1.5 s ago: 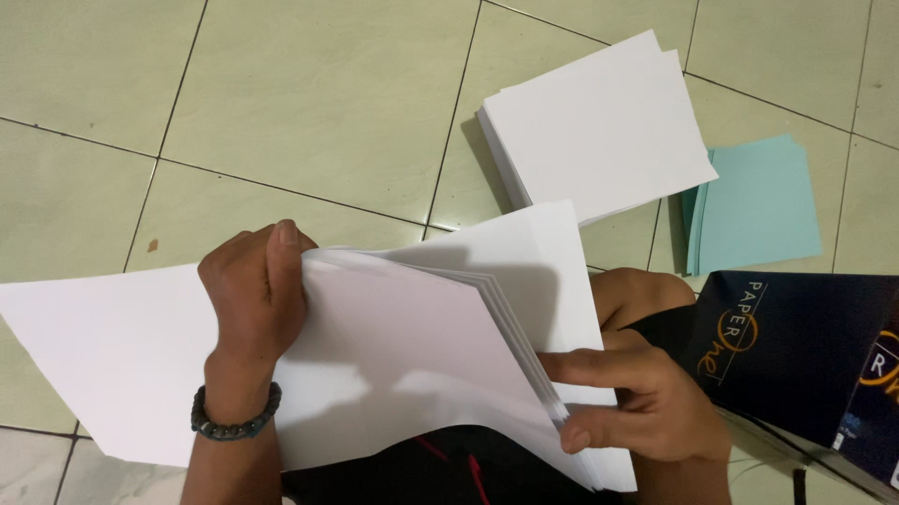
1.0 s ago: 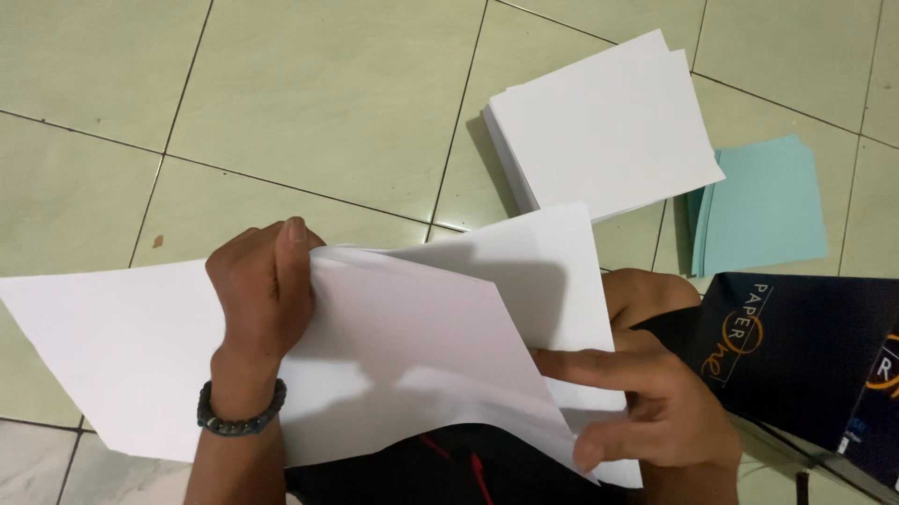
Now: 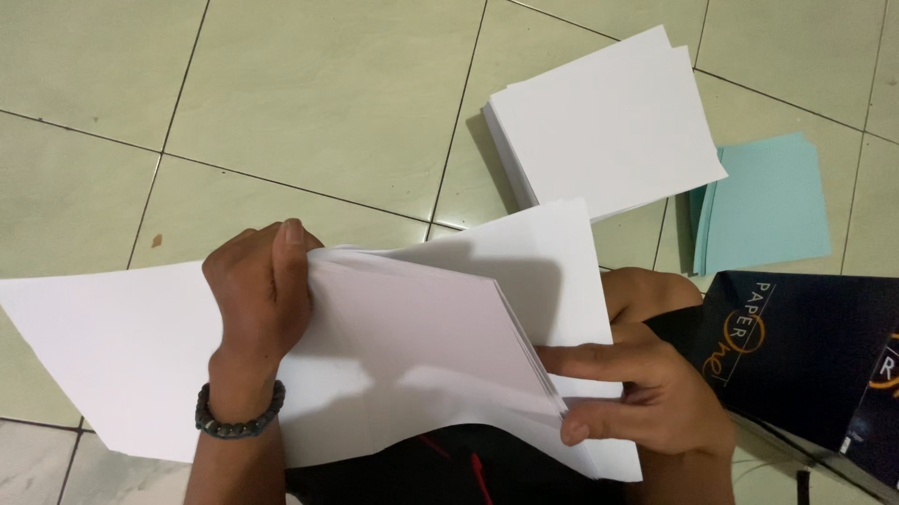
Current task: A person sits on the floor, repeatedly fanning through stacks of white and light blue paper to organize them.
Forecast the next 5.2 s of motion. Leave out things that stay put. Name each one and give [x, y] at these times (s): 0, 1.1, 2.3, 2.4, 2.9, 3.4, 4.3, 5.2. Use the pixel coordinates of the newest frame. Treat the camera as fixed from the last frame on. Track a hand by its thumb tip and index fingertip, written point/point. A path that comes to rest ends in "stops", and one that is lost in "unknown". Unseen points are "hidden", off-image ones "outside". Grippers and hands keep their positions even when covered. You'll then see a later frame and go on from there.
large bundle of white paper sheets: [326, 355] [323, 355] [352, 431] [353, 430] [392, 452] [397, 395] stops
thin batch of white sheets: hidden hidden [593, 349] [592, 355] [711, 304] [700, 340] [392, 185] [546, 218]
light blue sheet: [768, 203] [768, 203] [768, 203] [768, 203] [768, 203] [768, 203] [893, 175] [556, 331]
left hand: [284, 236]/[311, 279] [278, 236]/[309, 281] [500, 356]/[499, 296] [515, 363]/[510, 314] [542, 414]/[517, 376] [501, 296]/[522, 237] [366, 302]/[342, 325] [500, 220]/[489, 208]
right hand: [563, 444]/[537, 368] [564, 418]/[544, 334] [574, 413]/[621, 278] [572, 415]/[618, 281] [773, 307]/[776, 287] outside/[848, 309] [849, 228]/[846, 214] [620, 348]/[590, 330]

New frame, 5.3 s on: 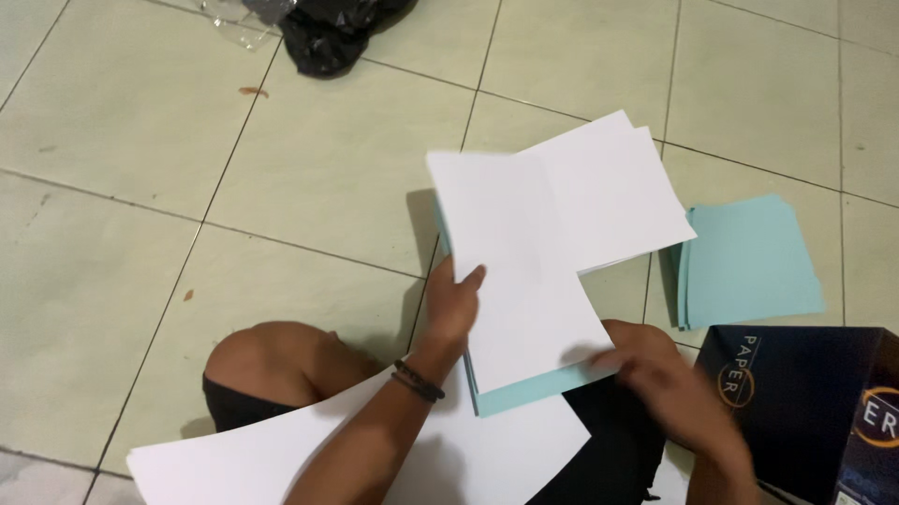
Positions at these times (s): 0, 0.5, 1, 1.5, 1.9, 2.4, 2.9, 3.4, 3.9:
large bundle of white paper sheets: [379, 456] [379, 456] [379, 456] [379, 456] [379, 456] [379, 456] [396, 446] [399, 420] [384, 434]
thin batch of white sheets: [517, 267] [465, 185] [433, 201] [444, 192] [377, 197] [379, 228] [363, 205] stops
light blue sheet: [534, 386] [604, 137] hidden hidden hidden hidden hidden hidden hidden
thick stack of white paper: [604, 192] [604, 192] [604, 192] [604, 192] [604, 192] [604, 192] [604, 192] [591, 188] [565, 149]
left hand: [481, 275]/[481, 264] [386, 231]/[349, 176] [395, 227]/[371, 200] [386, 217]/[373, 196] [345, 210]/[309, 199] [133, 362]/[153, 342] [201, 481]/[172, 438] [298, 386]/[307, 367] [358, 375]/[364, 348]
right hand: [629, 377]/[602, 361] [528, 218]/[538, 189] [489, 218]/[497, 193] [475, 220]/[489, 202] [441, 240]/[445, 216] [433, 246]/[434, 241] [642, 252]/[643, 250] [636, 235]/[595, 229] [606, 217]/[579, 235]

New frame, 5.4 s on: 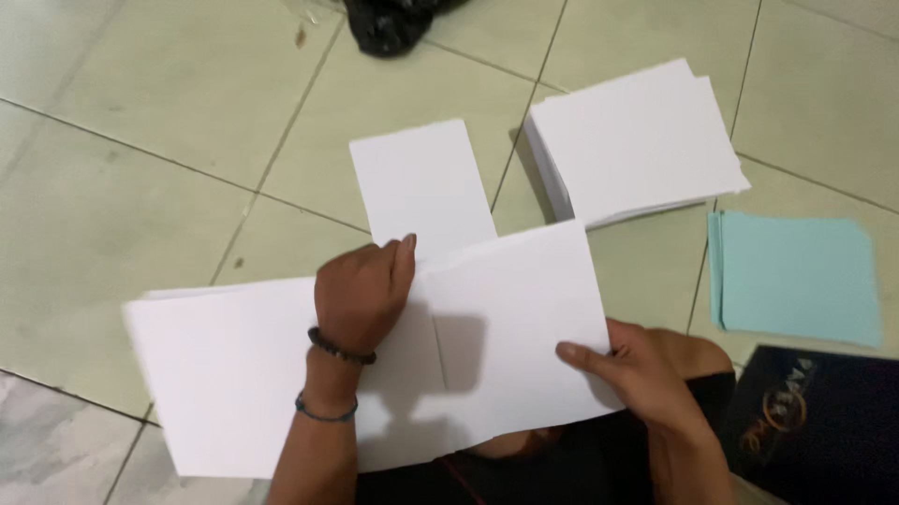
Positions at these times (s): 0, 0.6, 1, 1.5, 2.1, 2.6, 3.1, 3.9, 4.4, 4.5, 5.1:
large bundle of white paper sheets: [379, 358] [371, 373] [391, 331] [347, 345] [353, 337] [358, 346] [372, 331] [392, 340] [384, 364] stops
left hand: [408, 250]/[386, 292] [390, 261]/[362, 304] [358, 220]/[341, 272] [373, 224]/[362, 269] [365, 227]/[361, 276] [356, 231]/[355, 283] [337, 233]/[341, 277] [395, 232]/[372, 277] [410, 264]/[381, 302] stops
right hand: [567, 356]/[558, 347] [578, 386]/[560, 376] [599, 437]/[552, 371] [493, 368]/[505, 343] [510, 360]/[517, 331] [453, 386]/[479, 363] [484, 359]/[508, 347] [575, 401]/[586, 369] [695, 444]/[610, 387] [672, 455]/[611, 384] [655, 470]/[604, 404]

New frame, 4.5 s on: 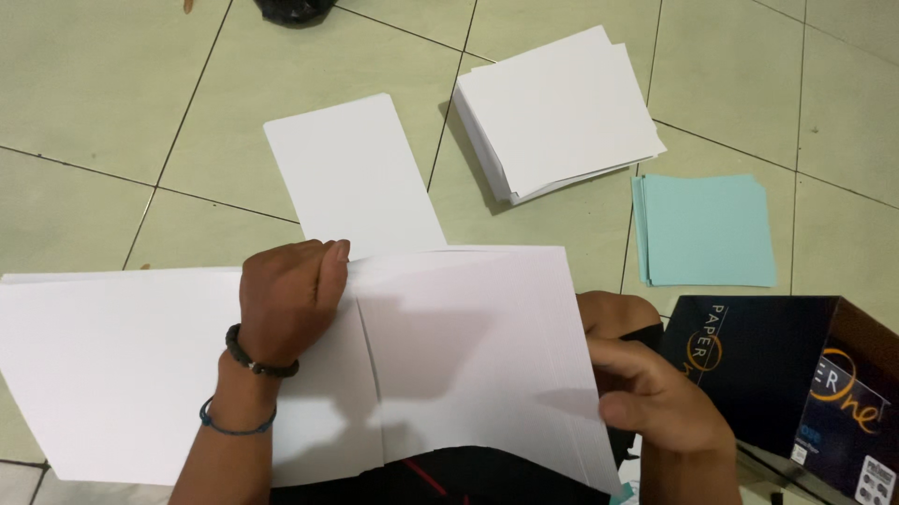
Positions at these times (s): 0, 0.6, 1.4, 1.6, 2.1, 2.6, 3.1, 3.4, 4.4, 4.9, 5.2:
right hand: [609, 414]/[549, 354] [594, 431]/[544, 374] [586, 408]/[559, 346] [584, 422]/[558, 352] [582, 390]/[563, 336] [570, 426]/[549, 363] [572, 430]/[564, 334] [572, 401]/[589, 293] [565, 394]/[541, 359] [555, 423]/[534, 367] [560, 413]/[558, 343]

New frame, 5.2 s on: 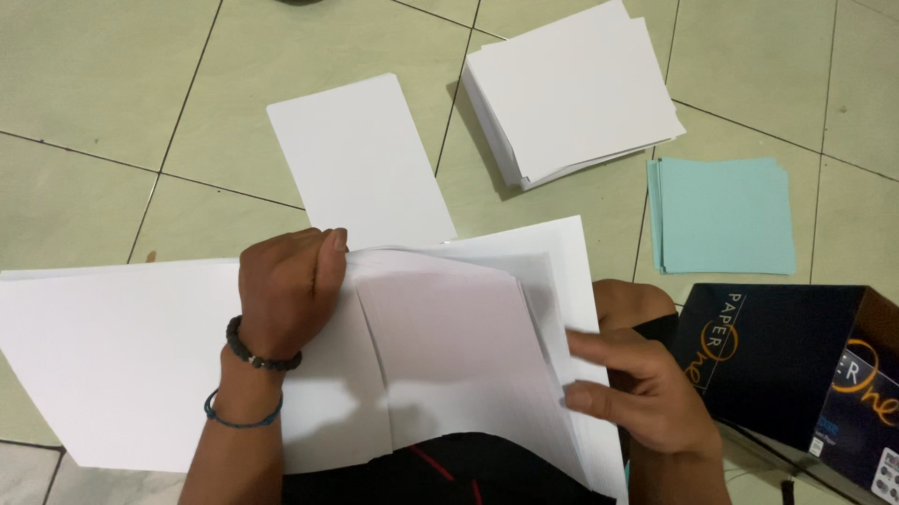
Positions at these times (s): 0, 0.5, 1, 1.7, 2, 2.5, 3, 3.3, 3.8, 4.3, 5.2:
right hand: [572, 407]/[571, 335] [562, 431]/[545, 355] [566, 391]/[540, 351] [556, 414]/[547, 350] [562, 392]/[565, 306] [551, 413]/[539, 346] [548, 414]/[530, 340] [543, 416]/[534, 339] [550, 384]/[538, 324] [539, 404]/[530, 332] [534, 404]/[525, 331]

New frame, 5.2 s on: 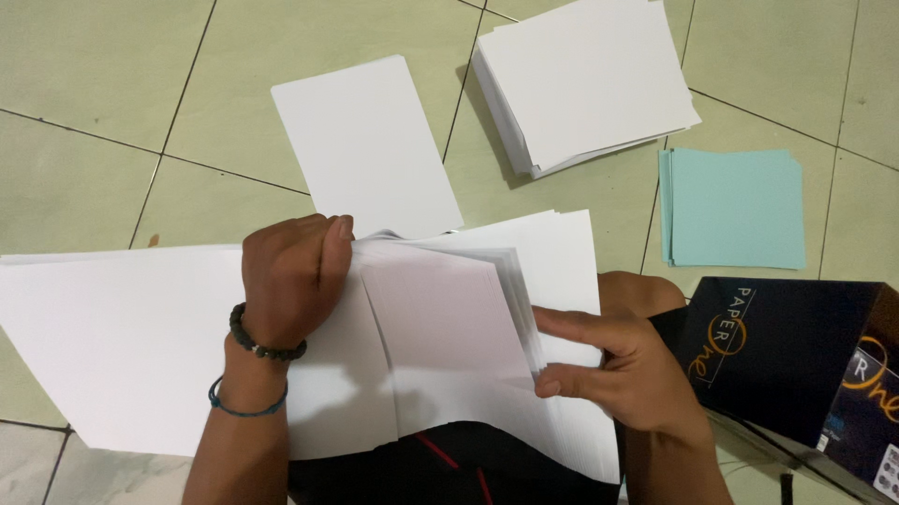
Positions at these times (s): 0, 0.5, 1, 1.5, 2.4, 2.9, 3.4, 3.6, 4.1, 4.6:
large bundle of white paper sheets: [323, 345] [322, 346] [322, 345] [321, 346] [343, 407] [323, 396] [335, 389] stops
thin batch of white sheets: hidden hidden hidden hidden [601, 280] [736, 234] [709, 269] [727, 236] [675, 178] [631, 182]
left hand: [336, 231]/[310, 278] [339, 231]/[311, 278] [336, 232]/[308, 280] [338, 232]/[311, 279] [425, 280]/[405, 310] [424, 276]/[387, 256] [637, 296]/[619, 177] [583, 245]/[628, 229] [566, 207]/[563, 189] [599, 184]/[588, 157]
right hand: [543, 398]/[536, 323] [540, 396]/[528, 323] [537, 380]/[541, 288] [541, 398]/[530, 311] [599, 343]/[581, 317] [779, 305]/[741, 275] [795, 280]/[853, 159] [830, 252]/[851, 210] [654, 208]/[678, 190] [640, 211]/[666, 186]

